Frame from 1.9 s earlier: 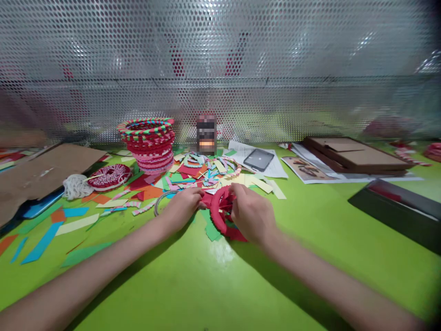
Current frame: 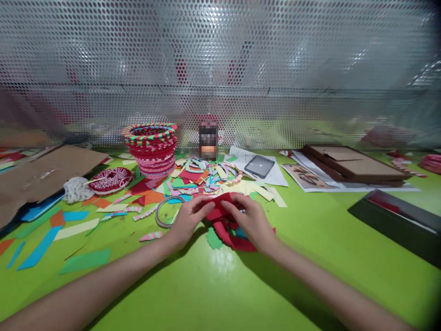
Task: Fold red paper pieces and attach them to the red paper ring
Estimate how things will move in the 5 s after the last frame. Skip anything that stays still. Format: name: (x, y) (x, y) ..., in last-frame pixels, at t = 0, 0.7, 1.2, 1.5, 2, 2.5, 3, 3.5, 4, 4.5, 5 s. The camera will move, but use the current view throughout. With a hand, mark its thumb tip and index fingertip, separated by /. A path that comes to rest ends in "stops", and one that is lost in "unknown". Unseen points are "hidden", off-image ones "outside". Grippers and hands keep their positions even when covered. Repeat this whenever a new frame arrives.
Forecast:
red paper piece: (218, 207) (220, 216) (221, 221) (220, 222) (220, 223) (220, 224) (218, 223) (218, 216) (219, 221) stops
left hand: (216, 204)/(218, 203) (219, 208)/(218, 212) (217, 209)/(220, 214) (220, 216)/(220, 216) (220, 220)/(221, 216) (218, 221)/(219, 217) (219, 219)/(217, 218) (216, 207)/(215, 202) (218, 224)/(219, 208) (222, 224)/(222, 216) (222, 222)/(223, 216)
right hand: (224, 202)/(224, 208) (227, 216)/(228, 219) (234, 219)/(223, 218) (227, 215)/(222, 219) (224, 217)/(223, 219) (222, 219)/(221, 223) (222, 222)/(222, 224) (222, 226)/(218, 219) (217, 233)/(215, 238) (216, 224)/(226, 241) (218, 221)/(222, 229)

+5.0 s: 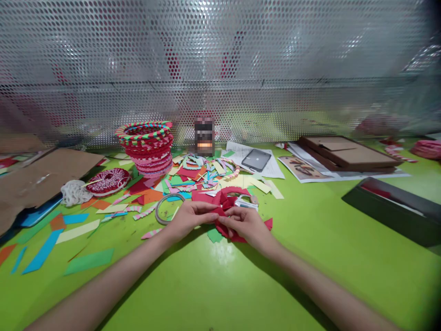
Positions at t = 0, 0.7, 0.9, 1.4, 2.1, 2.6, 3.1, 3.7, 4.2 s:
left hand: (220, 217)/(221, 211) (218, 214)/(219, 210) (219, 215)/(218, 210) (219, 216)/(218, 208) (220, 214)/(221, 206) (219, 209)/(217, 214) (219, 206)/(217, 211) (219, 210)/(217, 217) (220, 212)/(210, 217)
right hand: (217, 216)/(221, 223) (221, 211)/(225, 215) (221, 211)/(223, 220) (219, 215)/(223, 223) (219, 217)/(220, 221) (220, 215)/(221, 225) (221, 212)/(220, 225) (221, 212)/(220, 224) (219, 218)/(219, 229)

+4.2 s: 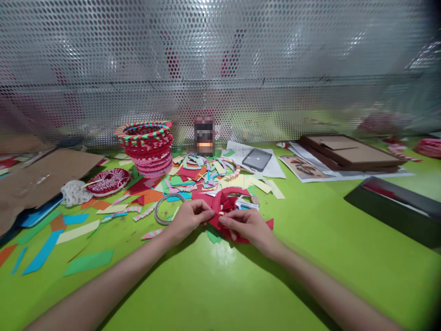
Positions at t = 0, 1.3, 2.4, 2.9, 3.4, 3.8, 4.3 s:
left hand: (220, 212)/(211, 217) (219, 211)/(213, 214) (221, 212)/(217, 211) (221, 211)/(217, 214) stops
right hand: (219, 218)/(219, 229) (224, 210)/(225, 223) (223, 213)/(226, 224) (222, 213)/(224, 223) (222, 216)/(225, 217) (223, 216)/(225, 213) (225, 218)/(220, 217)

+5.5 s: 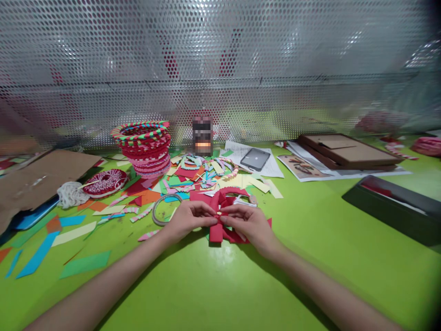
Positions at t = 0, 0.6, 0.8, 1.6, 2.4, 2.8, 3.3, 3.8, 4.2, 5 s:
red paper piece: (216, 230) (216, 220) (216, 220) (219, 221) (219, 216) stops
left hand: (218, 222)/(216, 217) (214, 211)/(217, 213) (215, 212)/(217, 211) (218, 218)/(217, 214) (219, 220)/(217, 215) (217, 220)/(215, 218) (221, 226)/(219, 223) (220, 223)/(224, 221) (220, 224)/(220, 228) (220, 223)/(217, 226)
right hand: (219, 218)/(220, 213) (218, 231)/(212, 223) (216, 231)/(214, 225) (216, 227)/(216, 219) (219, 214)/(224, 215) (221, 211)/(223, 213) (219, 217)/(221, 211) (220, 211)/(223, 216) (219, 213)/(223, 218) (219, 216)/(223, 219)

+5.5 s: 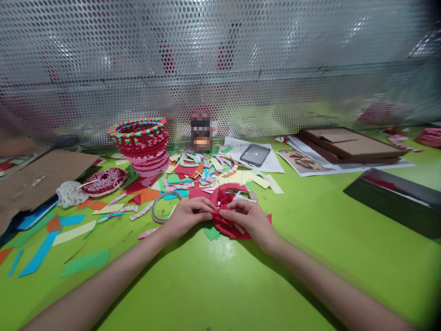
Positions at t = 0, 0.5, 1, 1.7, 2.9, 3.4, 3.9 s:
left hand: (217, 216)/(217, 217) (217, 214)/(216, 219) (215, 215)/(218, 216) (214, 215)/(215, 214) (216, 211)/(214, 204) stops
right hand: (219, 210)/(224, 215) (218, 212)/(224, 216) (219, 209)/(225, 216) (217, 218)/(217, 216) (218, 219)/(216, 216) (217, 216)/(221, 215) (217, 220)/(219, 216)

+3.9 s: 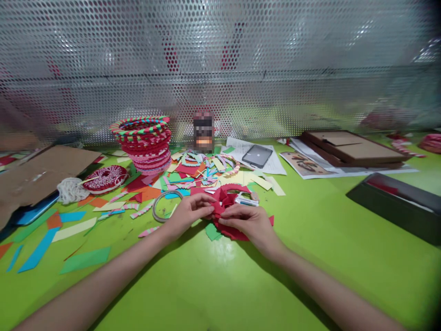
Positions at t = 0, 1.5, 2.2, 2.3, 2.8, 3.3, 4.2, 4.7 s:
left hand: (218, 209)/(216, 204) (219, 214)/(218, 206) (220, 220)/(220, 211) (220, 219)/(218, 211) (218, 221)/(215, 215) (215, 211)/(217, 206) (218, 218)/(220, 218) (217, 218)/(222, 220)
right hand: (219, 221)/(221, 217) (218, 220)/(220, 219) (221, 212)/(225, 205) (220, 215)/(223, 205) (221, 220)/(219, 217) (220, 213)/(221, 214) (218, 223)/(217, 219) (218, 224)/(221, 222)

